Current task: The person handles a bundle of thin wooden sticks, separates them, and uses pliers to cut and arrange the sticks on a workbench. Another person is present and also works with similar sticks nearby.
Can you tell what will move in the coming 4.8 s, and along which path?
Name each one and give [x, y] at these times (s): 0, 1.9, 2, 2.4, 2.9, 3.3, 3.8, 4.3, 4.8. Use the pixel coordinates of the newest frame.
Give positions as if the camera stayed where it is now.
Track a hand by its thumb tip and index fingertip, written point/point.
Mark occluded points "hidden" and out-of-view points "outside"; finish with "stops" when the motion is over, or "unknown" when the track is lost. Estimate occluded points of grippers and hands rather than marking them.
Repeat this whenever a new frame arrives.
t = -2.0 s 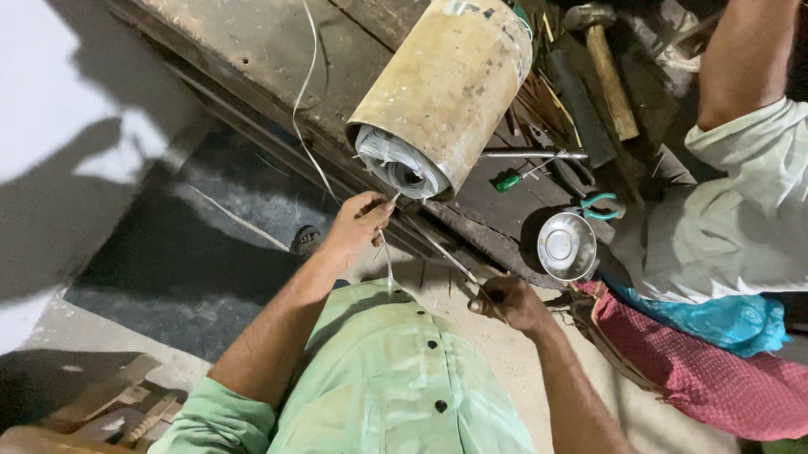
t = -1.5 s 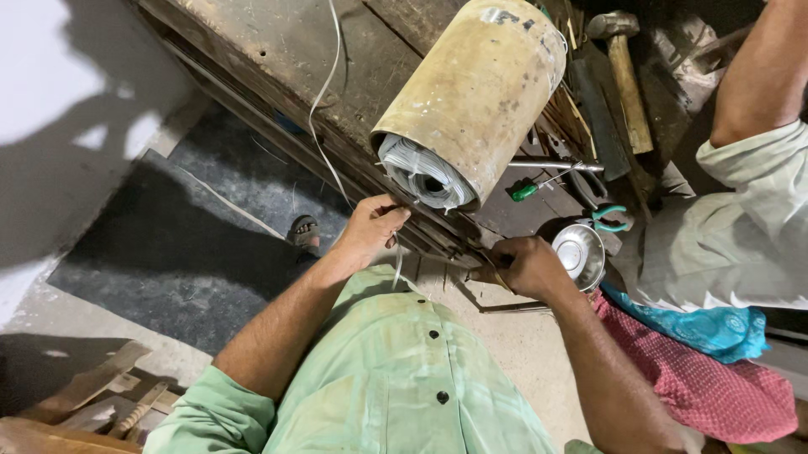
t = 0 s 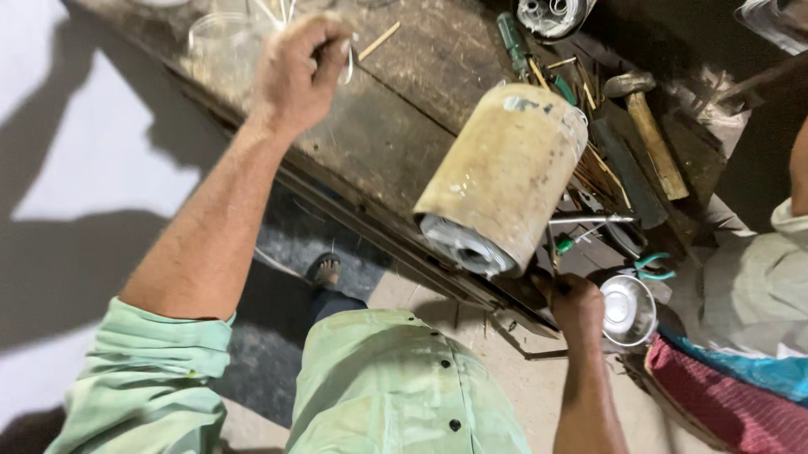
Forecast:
large beige motor stator cylinder: [502, 179] [502, 179] [502, 179] [502, 179] [442, 159] [399, 110] [353, 80] [342, 67] [352, 74]
white binding strip: [347, 63] [308, 117] stops
brass-handled scissors: [553, 259] [503, 216] stops
left hand: [343, 48]/[348, 43] [380, 224]/[399, 195] [401, 226]/[419, 198] [484, 152]/[508, 100] [514, 105]/[507, 92] [415, 23]/[434, 52] [375, 26]/[388, 48] [374, 37]/[389, 59] [369, 4]/[391, 28]

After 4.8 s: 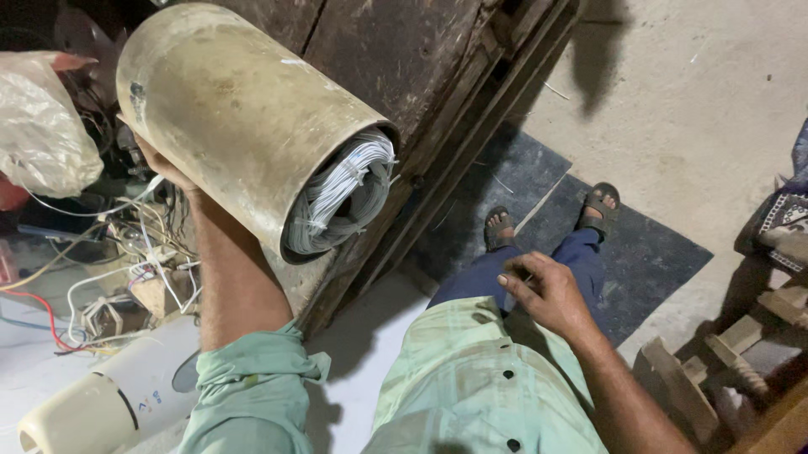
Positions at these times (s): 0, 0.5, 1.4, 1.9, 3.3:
large beige motor stator cylinder: [255, 129] [292, 22] outside outside outside
left hand: [146, 98]/[177, 69] outside outside outside [207, 4]/outside
right hand: [503, 281]/[508, 271] [517, 276]/[523, 263] [619, 266]/[627, 248] [549, 170]/[577, 92] [580, 126]/[572, 102]

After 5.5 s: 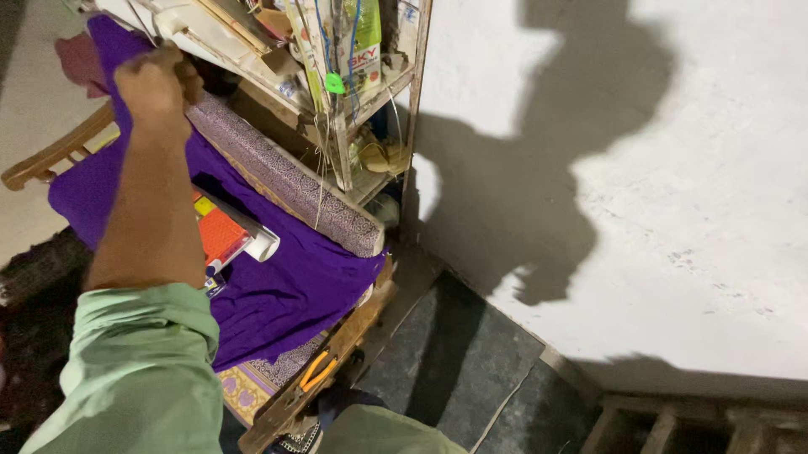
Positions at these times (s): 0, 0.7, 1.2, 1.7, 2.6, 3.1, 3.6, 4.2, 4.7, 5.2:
bundle of thin wooden sticks: [234, 25] outside [170, 140] [524, 342] hidden hidden hidden outside outside outside
left hand: [173, 51]/[180, 47] [253, 19]/[245, 28] [267, 174]/[242, 158] [515, 444]/[526, 432] outside outside outside outside outside outside

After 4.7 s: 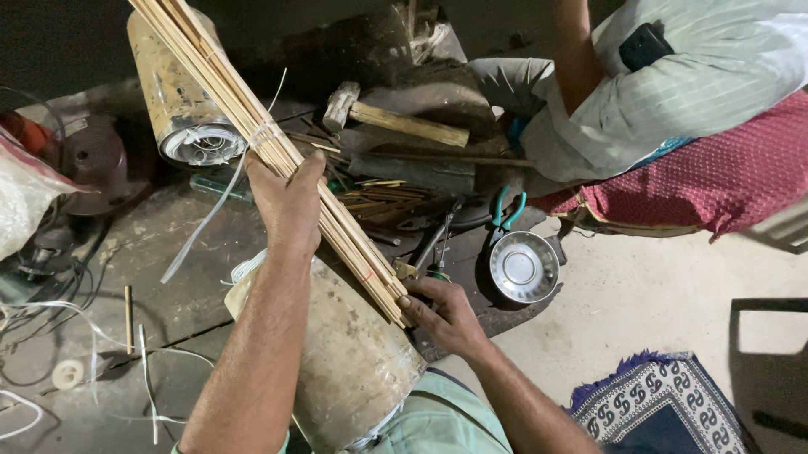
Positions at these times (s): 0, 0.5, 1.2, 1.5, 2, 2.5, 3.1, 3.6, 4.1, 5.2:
bundle of thin wooden sticks: [263, 136] [250, 147] [261, 132] [249, 138] [244, 133] [246, 121] [221, 128] [169, 160] [137, 178] [182, 150]
single thin wooden stick: hidden hidden hidden hidden hidden hidden hidden [395, 238] [458, 204] [298, 168]
left hand: [317, 155]/[270, 141] [291, 157]/[241, 143] [299, 139]/[271, 132] [288, 143]/[256, 133] [261, 131]/[236, 125] [259, 129]/[270, 126] [229, 125]/[216, 124] [171, 156]/[152, 159] [135, 171]/[138, 172] [208, 146]/[202, 139]
right hand: [402, 300]/[399, 291] [397, 310]/[391, 306] [397, 302]/[393, 293] [401, 303]/[400, 292] [405, 292]/[401, 257] [373, 266]/[377, 241] [408, 269]/[409, 256] [525, 294]/[523, 282] [621, 347]/[615, 336] [388, 265]/[389, 242]

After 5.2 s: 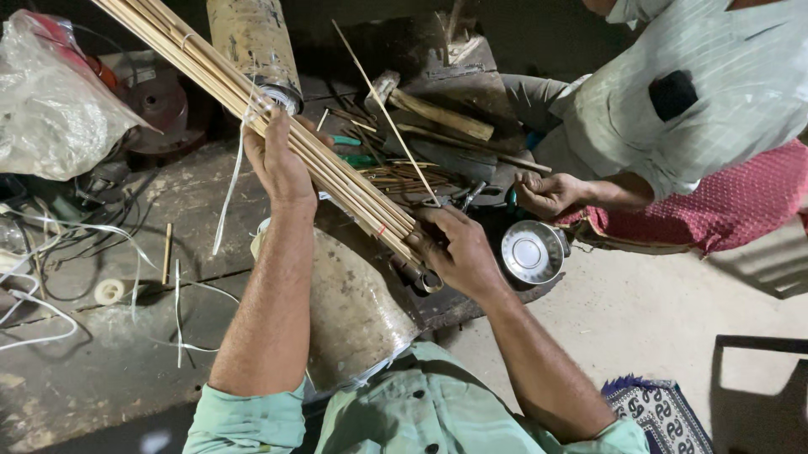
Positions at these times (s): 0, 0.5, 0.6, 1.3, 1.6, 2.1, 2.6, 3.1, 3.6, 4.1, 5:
bundle of thin wooden sticks: [259, 111] [287, 98] [291, 97] [265, 96] [225, 112] [248, 101] [271, 96] [278, 93] [289, 86] [289, 85] [298, 88]
single thin wooden stick: [389, 120] [411, 102] [414, 100] [644, 34] stops
single thin wooden stick: hidden hidden hidden [457, 241] [452, 198] [426, 93] [413, 105] [428, 89] stops
left hand: [278, 112]/[271, 107] [303, 105]/[298, 101] [309, 102]/[301, 99] [283, 98]/[264, 97] [245, 112]/[232, 110] [288, 100]/[245, 106] [298, 108]/[282, 99] [300, 106]/[286, 92] [313, 102]/[295, 97] [308, 95]/[295, 83] [309, 93]/[308, 84]
right hand: [417, 239]/[420, 219] [414, 223]/[410, 209] [408, 221]/[408, 207] [493, 276]/[490, 271] [606, 320]/[601, 311] [518, 211]/[518, 204] [529, 170]/[523, 164] [437, 218]/[441, 200] [425, 211]/[432, 196] [439, 229]/[439, 202] [452, 227]/[451, 216]

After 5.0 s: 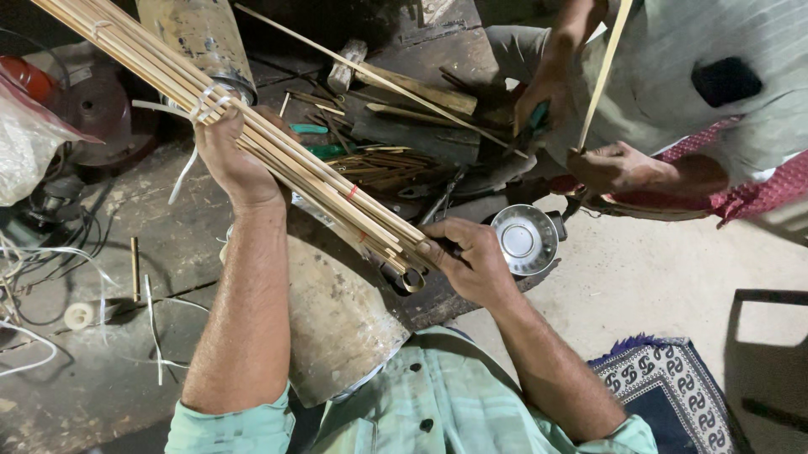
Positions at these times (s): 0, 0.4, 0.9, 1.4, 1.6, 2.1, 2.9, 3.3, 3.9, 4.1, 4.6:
bundle of thin wooden sticks: [215, 107] [227, 106] [235, 101] [240, 102] [240, 102] [247, 102] [247, 100] [267, 91] [289, 84] [284, 85] [280, 87]
left hand: [231, 111]/[233, 96] [259, 112]/[243, 97] [270, 110]/[246, 93] [273, 100]/[246, 89] [271, 99]/[253, 94] [266, 114]/[264, 101] [266, 90]/[258, 92] [288, 99]/[277, 90] [319, 103]/[296, 82] [317, 104]/[278, 64] [302, 97]/[263, 62]
right hand: [419, 246]/[420, 231] [418, 251]/[425, 243] [424, 248]/[426, 254] [414, 244]/[419, 252] [424, 241]/[427, 250] [439, 239]/[436, 252] [401, 260]/[403, 227] [411, 231]/[411, 233] [394, 236]/[398, 227] [396, 234]/[396, 230] [401, 236]/[403, 243]

